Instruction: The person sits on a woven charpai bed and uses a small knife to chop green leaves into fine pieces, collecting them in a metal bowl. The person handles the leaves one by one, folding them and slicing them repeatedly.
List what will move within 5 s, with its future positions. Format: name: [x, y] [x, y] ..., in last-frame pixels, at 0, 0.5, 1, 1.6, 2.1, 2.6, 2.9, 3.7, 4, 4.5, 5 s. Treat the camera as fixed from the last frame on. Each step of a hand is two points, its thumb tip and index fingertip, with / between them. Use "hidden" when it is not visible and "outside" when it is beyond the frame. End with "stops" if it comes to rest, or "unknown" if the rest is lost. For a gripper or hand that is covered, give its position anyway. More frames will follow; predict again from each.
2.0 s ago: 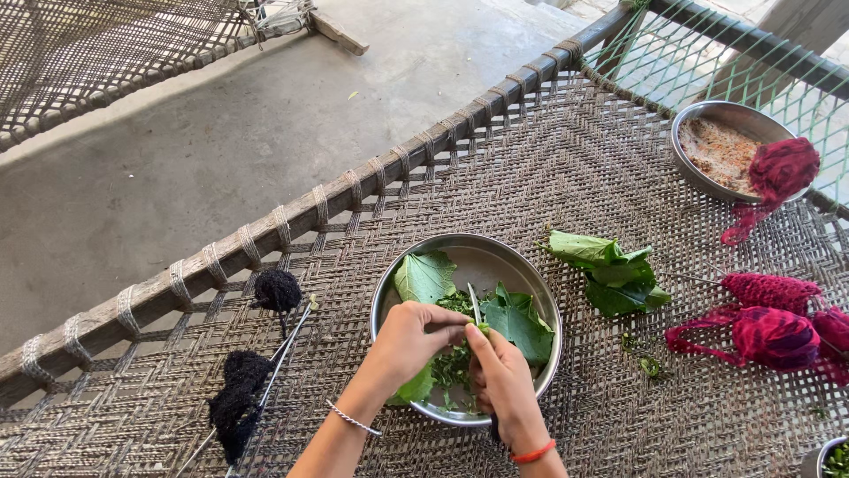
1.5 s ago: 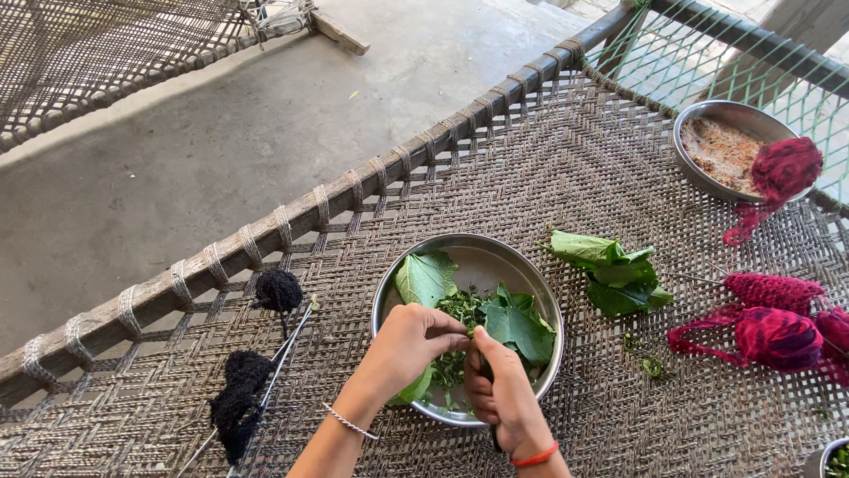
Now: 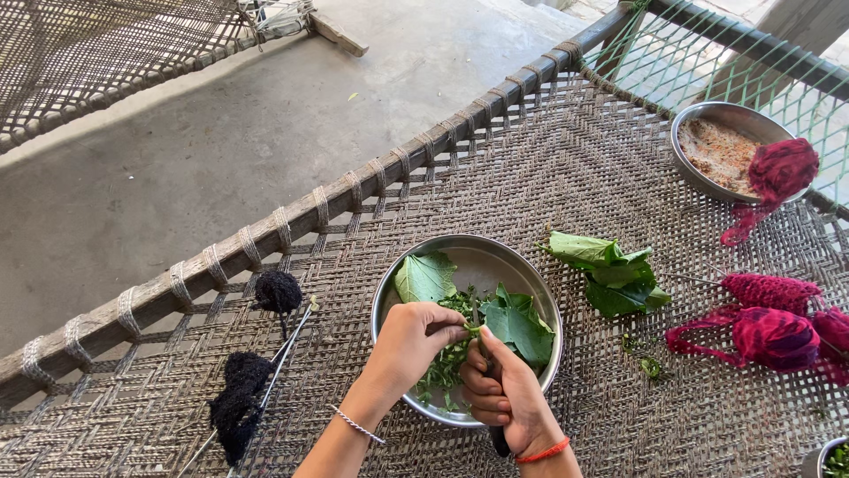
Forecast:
folded green leaf: [440, 356] [427, 368] [434, 361] [428, 378] [435, 361] [442, 357] [454, 336] [431, 374] [431, 367] [434, 368] [448, 361]
left hand: [459, 333]/[461, 319] [459, 340]/[464, 328] [457, 338]/[461, 324] [463, 334]/[472, 330] [453, 326]/[460, 311] [461, 334]/[458, 294] [462, 344]/[468, 323] [457, 335]/[463, 324] [455, 325]/[460, 317] [457, 321]/[464, 313] [468, 331]/[473, 312]
right hand: [489, 328]/[485, 365] [482, 333]/[472, 356] [479, 331]/[476, 367] [473, 334]/[468, 347] [476, 336]/[467, 364] [475, 332]/[468, 362] [488, 328]/[482, 360] [479, 330]/[476, 359] [477, 330]/[469, 352] [479, 331]/[475, 361] [486, 326]/[479, 352]

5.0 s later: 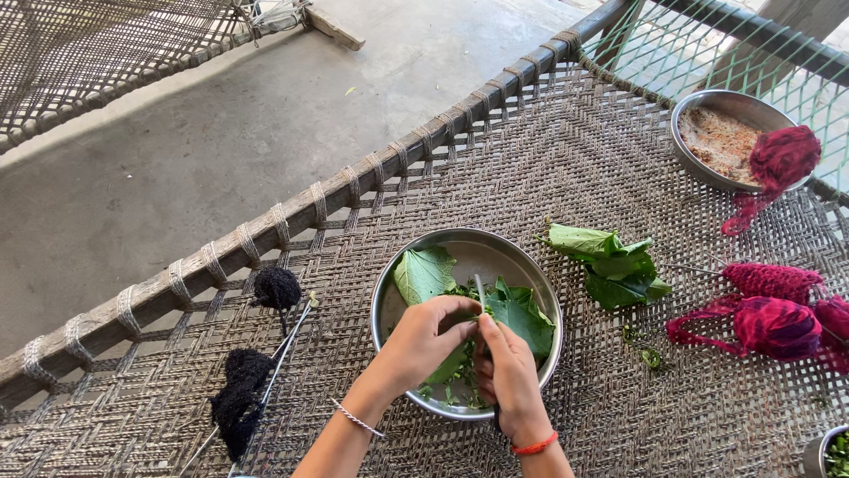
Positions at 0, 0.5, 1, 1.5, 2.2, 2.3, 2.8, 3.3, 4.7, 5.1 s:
folded green leaf: [451, 356] [440, 348] [454, 352] [451, 349] [459, 340] [460, 341] [456, 351] [467, 336] [471, 327] [471, 327]
left hand: [471, 326]/[475, 307] [460, 310]/[464, 304] [471, 327]/[472, 317] [468, 326]/[475, 321] [468, 329]/[476, 318] [470, 331]/[478, 320] [476, 326]/[488, 318] [470, 328]/[482, 314] stops
right hand: [489, 321]/[482, 346] [486, 320]/[484, 350] [487, 322]/[479, 345] [481, 321]/[478, 348] [489, 324]/[489, 360] [490, 323]/[490, 361] [492, 322]/[483, 342] [490, 320]/[478, 337] [484, 319]/[478, 350] [493, 327]/[468, 336]

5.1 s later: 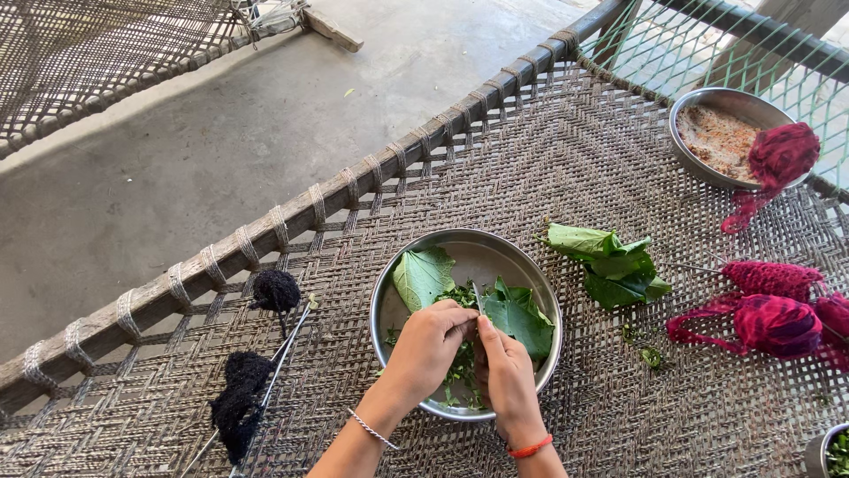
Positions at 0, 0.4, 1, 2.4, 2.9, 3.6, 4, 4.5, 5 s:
right hand: [492, 327]/[466, 336] [485, 324]/[470, 339] [487, 318]/[484, 357] [498, 319]/[493, 356] [484, 322]/[472, 339] stops

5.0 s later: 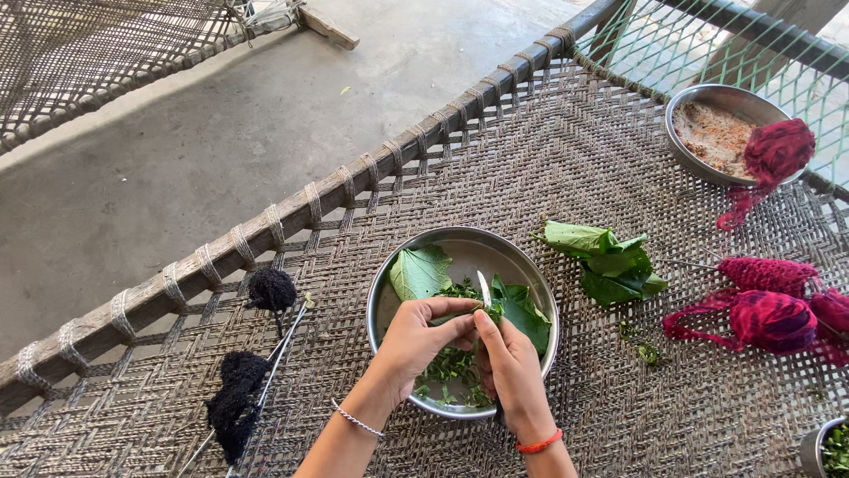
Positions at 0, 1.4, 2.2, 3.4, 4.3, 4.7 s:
right hand: [485, 319]/[477, 339] [482, 319]/[477, 342] [489, 318]/[484, 353] [479, 324]/[475, 348] [487, 318]/[487, 356] [483, 322]/[480, 345]

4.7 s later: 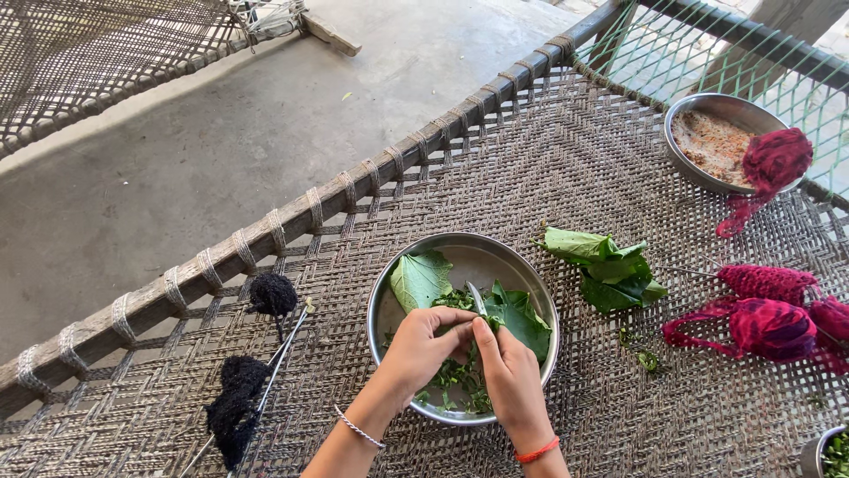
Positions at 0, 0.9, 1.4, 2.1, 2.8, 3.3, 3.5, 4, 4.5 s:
folded green leaf: [467, 324] [465, 324] [466, 323] [472, 324] [470, 327] [472, 324] [469, 326] [474, 321] [487, 318]
left hand: [472, 327]/[481, 324] [472, 327]/[477, 315] [473, 329]/[480, 320] [464, 325]/[472, 308] [460, 327]/[471, 316] [468, 327]/[479, 317] [466, 332]/[471, 322] [463, 319]/[467, 312] [466, 316]/[485, 316]
right hand: [483, 326]/[480, 349] [485, 324]/[489, 354] [488, 323]/[488, 356] [494, 318]/[493, 363] [482, 326]/[476, 360] [478, 331]/[482, 360] [481, 327]/[467, 361] [479, 331]/[479, 359] [484, 327]/[470, 341]

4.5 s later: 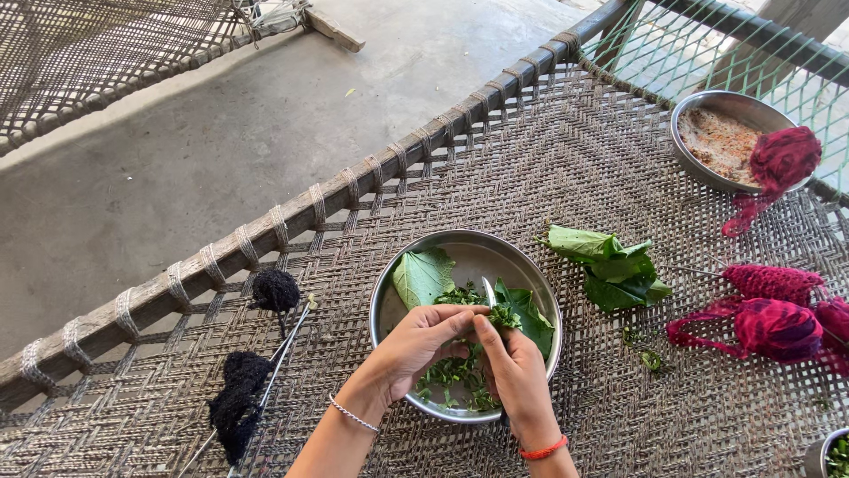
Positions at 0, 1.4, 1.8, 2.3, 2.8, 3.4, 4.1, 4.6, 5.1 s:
small black-handled knife: [492, 303] [489, 307] [477, 313] [482, 313] [485, 307] [485, 307] [489, 308] [477, 317] [475, 313]
folded green leaf: [490, 316] [478, 318] [472, 321] [474, 324] [476, 314] [476, 315] [478, 315] [473, 324] [471, 324]
left hand: [468, 313]/[487, 314] [471, 322]/[484, 313] [461, 329]/[473, 315] [470, 329]/[478, 325] [468, 319]/[479, 310] [466, 323]/[480, 312] [467, 324]/[483, 312] [460, 330]/[476, 319] [465, 331]/[473, 323]
right hand: [486, 325]/[472, 339] [486, 325]/[475, 343] [485, 327]/[477, 356] [488, 326]/[480, 349] [491, 324]/[485, 355] [487, 327]/[478, 349] [489, 324]/[471, 338] [484, 325]/[482, 365] [481, 328]/[485, 355]

